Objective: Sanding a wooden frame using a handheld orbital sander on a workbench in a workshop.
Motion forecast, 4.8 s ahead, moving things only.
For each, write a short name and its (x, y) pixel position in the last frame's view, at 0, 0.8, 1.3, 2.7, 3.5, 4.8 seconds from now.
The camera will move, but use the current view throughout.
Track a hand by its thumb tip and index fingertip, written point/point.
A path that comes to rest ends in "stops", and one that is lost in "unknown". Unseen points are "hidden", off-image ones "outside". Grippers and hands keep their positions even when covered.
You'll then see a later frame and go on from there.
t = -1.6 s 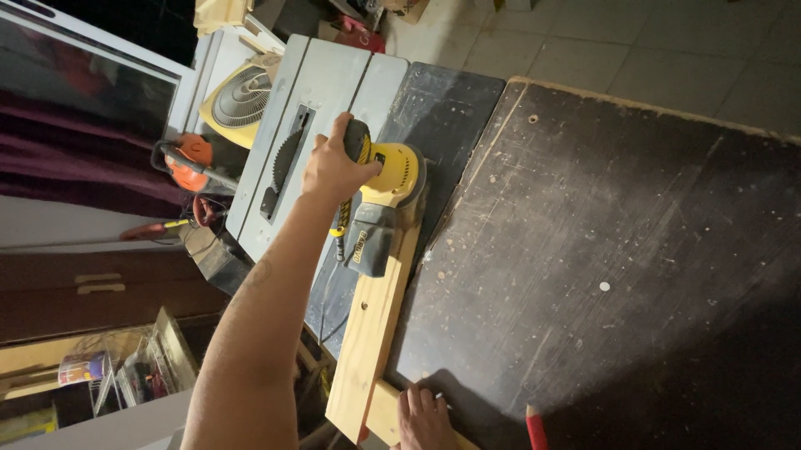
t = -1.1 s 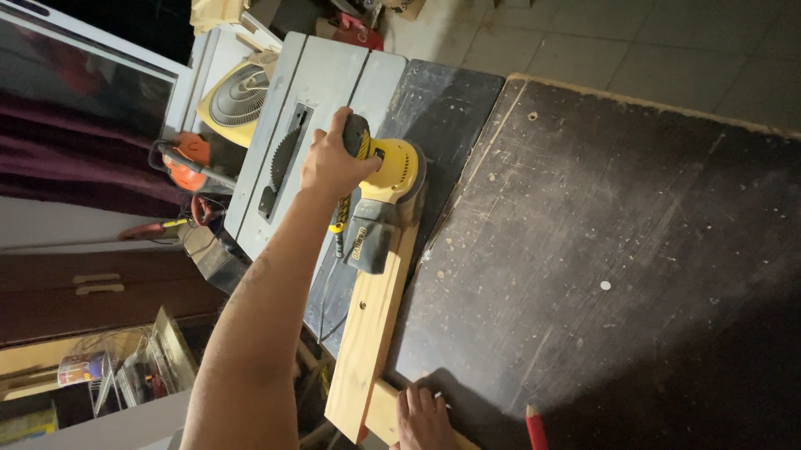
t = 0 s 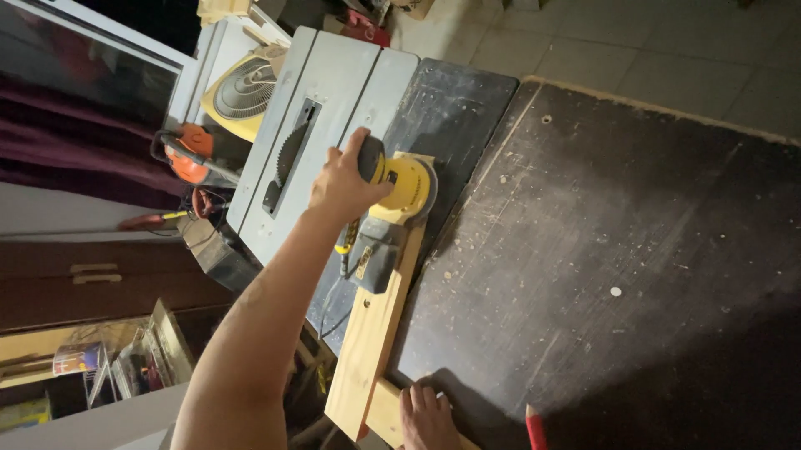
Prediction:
yellow and black orbital sander: (390, 194) (390, 228) (392, 174) (392, 185) (366, 249) (367, 184)
left hand: (388, 184)/(367, 131) (385, 224)/(368, 169) (387, 163)/(365, 109) (389, 169)/(369, 117) (363, 246)/(345, 194) (359, 169)/(338, 122)

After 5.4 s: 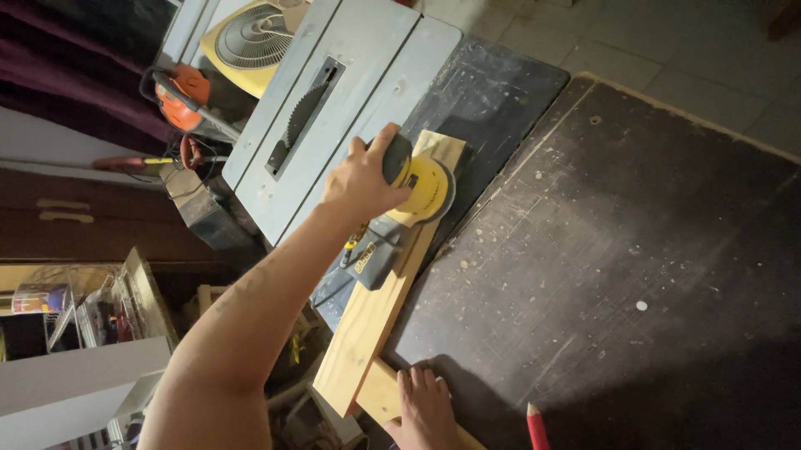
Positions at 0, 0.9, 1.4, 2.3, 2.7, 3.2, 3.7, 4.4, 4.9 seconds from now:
yellow and black orbital sander: (409, 194) (393, 204) (346, 289) (380, 208) (395, 177) (413, 152) (375, 189) (376, 197) (413, 160)
pine wooden frame: (368, 368) (367, 367) (362, 382) (401, 382) (398, 387) (399, 387) (390, 387) stops
left hand: (406, 188)/(398, 131) (391, 197)/(381, 137) (348, 283)/(339, 226) (369, 185)/(383, 139) (384, 144)/(397, 100) (404, 120)/(418, 67) (364, 172)/(388, 119) (367, 185)/(391, 129) (409, 133)/(423, 76)
right hand: (388, 424)/(402, 376) (390, 416)/(404, 378) (392, 405)/(404, 392) (444, 422)/(473, 395) (426, 443)/(463, 394) (438, 444)/(465, 397) (427, 443)/(459, 398) stops

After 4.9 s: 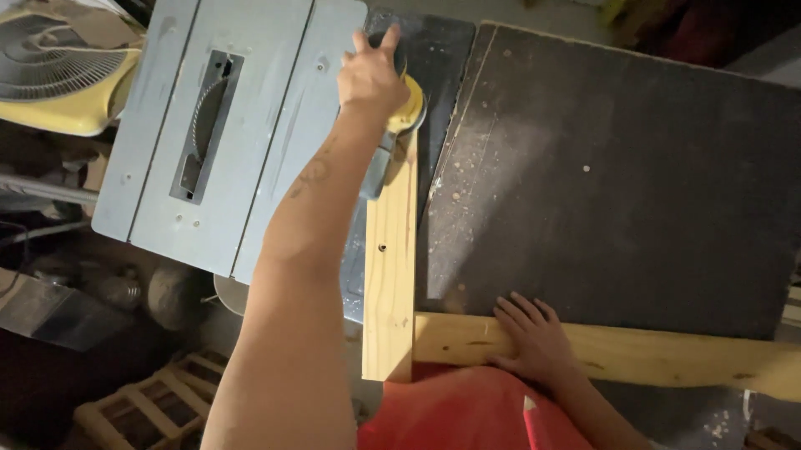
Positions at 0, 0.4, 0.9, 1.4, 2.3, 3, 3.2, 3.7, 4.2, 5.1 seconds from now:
yellow and black orbital sander: (400, 110) (396, 113) (392, 173) (404, 224) (395, 118) (394, 107) (384, 108) (384, 135) (390, 129) (381, 139)
left hand: (393, 84)/(394, 27) (386, 82)/(387, 30) (382, 161)/(384, 99) (402, 210)/(388, 156) (387, 90)/(386, 39) (384, 74)/(384, 19) (375, 80)/(373, 20) (382, 126)/(383, 62) (386, 119)/(390, 56) (377, 134)/(383, 72)

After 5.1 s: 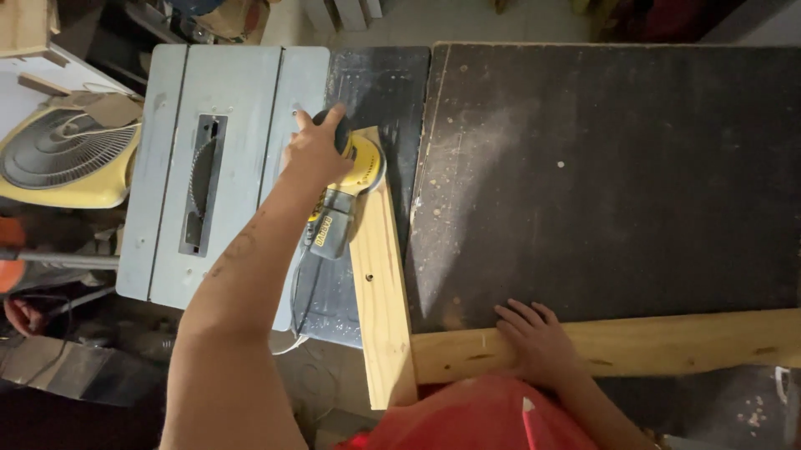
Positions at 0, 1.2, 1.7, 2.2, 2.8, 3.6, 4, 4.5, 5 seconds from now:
yellow and black orbital sander: (350, 170) (354, 151) (342, 184) (337, 192) (332, 158) (338, 199) (329, 174) (336, 152) (348, 176)
left hand: (344, 166)/(342, 109) (345, 142)/(343, 88) (338, 182)/(333, 128) (329, 192)/(324, 139) (321, 146)/(316, 98) (332, 202)/(329, 144) (320, 167)/(316, 119) (327, 136)/(319, 88) (335, 173)/(346, 111)

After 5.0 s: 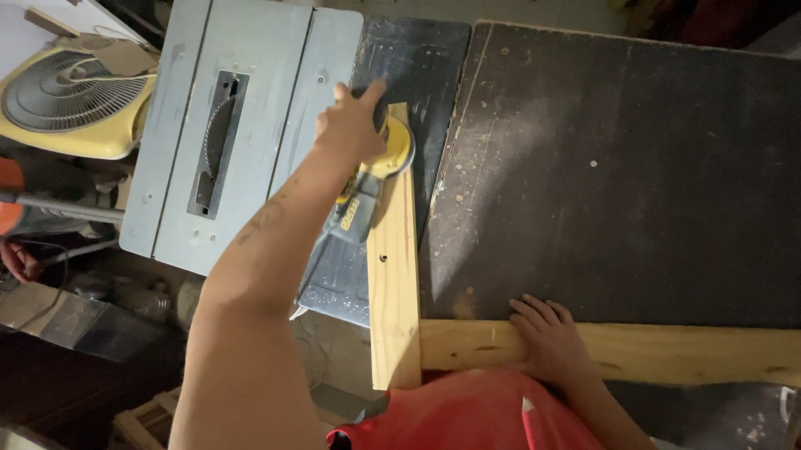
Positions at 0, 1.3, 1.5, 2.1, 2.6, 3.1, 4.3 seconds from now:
yellow and black orbital sander: (378, 150) (374, 219) (370, 264) (400, 396) (417, 360) (396, 250) (349, 296)
pine wooden frame: (438, 345) (447, 343) (449, 342) (455, 346) (471, 343) (454, 339) (458, 336)
left hand: (366, 146)/(383, 81) (368, 224)/(377, 175) (354, 275)/(377, 225) (411, 425)/(390, 365) (421, 371)/(405, 318) (379, 246)/(383, 193) (346, 296)/(323, 244)

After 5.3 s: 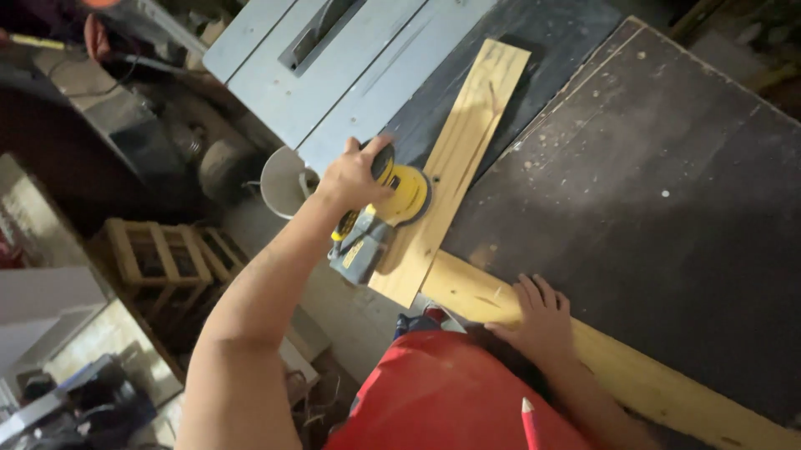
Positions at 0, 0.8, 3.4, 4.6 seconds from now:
yellow and black orbital sander: (388, 198) (474, 48) (487, 319) (537, 279)
pine wooden frame: (458, 286) (456, 290) (559, 331) (575, 310)
left hand: (391, 197)/(391, 139) (479, 15)/outside (481, 332)/(507, 280) (532, 281)/(578, 240)
right hand: (487, 324)/(517, 285) (487, 330)/(515, 289) outside outside

